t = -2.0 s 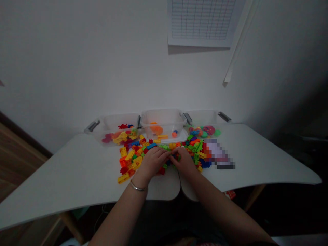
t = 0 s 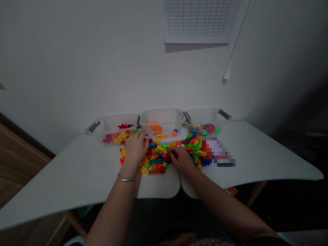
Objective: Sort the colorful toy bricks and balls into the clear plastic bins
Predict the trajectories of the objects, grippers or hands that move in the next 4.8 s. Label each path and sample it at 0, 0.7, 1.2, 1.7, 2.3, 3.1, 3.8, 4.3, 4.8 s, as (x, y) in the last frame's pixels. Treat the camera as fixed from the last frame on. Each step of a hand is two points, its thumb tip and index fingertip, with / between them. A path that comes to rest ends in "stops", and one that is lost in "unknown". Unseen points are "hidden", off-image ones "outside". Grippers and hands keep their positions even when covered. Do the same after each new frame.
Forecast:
long light-blue brick: (152, 145) (152, 145) (153, 144) (154, 144) (159, 142) (171, 123) (172, 128) stops
left hand: (147, 139)/(146, 135) (150, 147)/(149, 146) (154, 148)/(156, 142) (154, 148)/(155, 142) (154, 149)/(158, 142) (152, 147)/(153, 141) (154, 149)/(156, 145) (156, 150)/(158, 145) (157, 150)/(159, 149)
right hand: (171, 154)/(168, 153) (171, 154)/(168, 153) (170, 154)/(168, 153) (171, 155)/(167, 152) (170, 150)/(167, 143) (172, 123)/(174, 119) (170, 118)/(172, 123) (165, 133)/(162, 128) (163, 152)/(161, 146)

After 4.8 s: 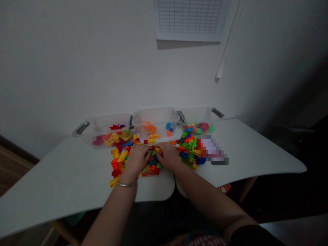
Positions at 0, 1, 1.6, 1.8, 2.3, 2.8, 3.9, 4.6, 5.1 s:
red brick: hidden (158, 148) (169, 129) (172, 116) hidden hidden (169, 130) stops
left hand: (151, 152)/(152, 150) (152, 152)/(155, 149) (146, 150)/(148, 149) (146, 150)/(148, 150) (146, 150)/(147, 151) (146, 150)/(147, 151) (147, 149)/(146, 142) (146, 149)/(147, 142) (147, 149)/(147, 146)
right hand: (157, 153)/(155, 147) (157, 151)/(156, 146) (168, 132)/(163, 127) (173, 120)/(167, 114) (166, 121)/(167, 125) (166, 122)/(167, 125) (152, 146)/(151, 140) (153, 146)/(150, 143) (154, 147)/(151, 145)

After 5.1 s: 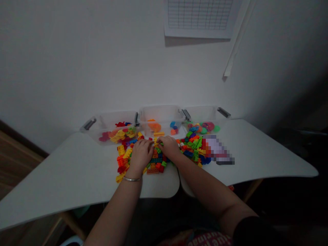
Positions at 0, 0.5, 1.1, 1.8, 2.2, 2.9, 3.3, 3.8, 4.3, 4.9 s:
small yellow brick: (159, 142) (158, 142) (175, 111) (166, 132) stops
small red brick: hidden hidden hidden (149, 139) (155, 140) (159, 145) (170, 123) (175, 118) (175, 123) (175, 128)
left hand: (153, 146)/(153, 143) (153, 146)/(154, 143) (151, 146)/(151, 140) (152, 146)/(153, 142) (152, 146)/(156, 145) (145, 144)/(145, 139) (148, 145)/(148, 143) (151, 146)/(149, 143) (152, 149)/(150, 145) (150, 149)/(151, 146)
right hand: (159, 144)/(157, 142) (157, 144)/(156, 143) (179, 113)/(175, 112) (170, 122)/(166, 120) (159, 146)/(154, 139) (159, 148)/(156, 144) (171, 126)/(169, 122) (176, 118)/(173, 118) (174, 121)/(173, 123) (160, 146)/(157, 142)

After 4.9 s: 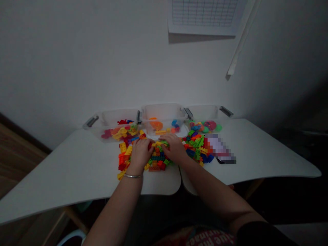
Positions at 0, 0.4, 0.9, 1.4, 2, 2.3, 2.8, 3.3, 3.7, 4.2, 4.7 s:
yellow brick: hidden (161, 145) (161, 144) (167, 142) (179, 113) (176, 121) (176, 128) stops
long red brick: (150, 146) (148, 145) (147, 144) (145, 143) (147, 145) (149, 143) (147, 142) (150, 141) (157, 144) (158, 145) (173, 125)
left hand: (152, 146)/(153, 144) (155, 146)/(153, 144) (157, 146)/(155, 148) (148, 141)/(146, 139) (151, 145)/(148, 141) (152, 145)/(149, 139) (152, 143)/(148, 140) (154, 144)/(151, 139) (158, 147)/(156, 141) (159, 148)/(158, 142) (150, 142)/(148, 135)
right hand: (162, 144)/(159, 139) (160, 149)/(157, 142) (159, 147)/(157, 145) (164, 144)/(162, 139) (182, 114)/(180, 110) (179, 117)/(175, 117) (177, 118)/(174, 118) (164, 142)/(161, 137) (164, 144)/(162, 143) (162, 145)/(162, 144) (177, 127)/(176, 123)

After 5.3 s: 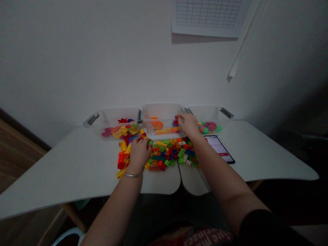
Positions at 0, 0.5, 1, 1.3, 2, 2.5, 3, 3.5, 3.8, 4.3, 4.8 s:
long red brick: (176, 122) (172, 128) stops
small lime-green brick: (151, 143) (151, 142) (156, 144) (162, 144) (168, 143) (186, 118) (179, 117) (178, 127) stops
left hand: (150, 145)/(151, 141) (150, 144)/(150, 141) (159, 146)/(160, 141) (159, 147)/(160, 142) (155, 143)/(156, 142) stops
right hand: (178, 118)/(175, 118) (176, 120)/(174, 118) (168, 141)/(166, 135) (166, 145)/(165, 141) (167, 145)/(166, 142) (186, 121)/(188, 118) (180, 117)/(176, 117) (178, 118)/(175, 118) (174, 134)/(170, 132) (175, 144)/(172, 140) (174, 143)/(172, 139)

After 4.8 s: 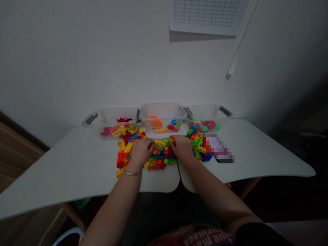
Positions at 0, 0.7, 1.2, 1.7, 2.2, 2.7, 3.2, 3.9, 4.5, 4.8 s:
small yellow-orange brick: (171, 140) (176, 112) hidden hidden hidden hidden hidden hidden hidden hidden
lime-green brick: (166, 141) (166, 141) (166, 141) (166, 141) (166, 141) (167, 141) (167, 137) (164, 127) stops
right hand: (172, 142)/(170, 138) (178, 115)/(173, 114) (172, 122)/(173, 118) (164, 140)/(162, 139) (167, 144)/(166, 141) (167, 143)/(168, 140) (168, 139)/(167, 135) (176, 118)/(174, 118) (168, 133)/(166, 132) (165, 145)/(164, 143)

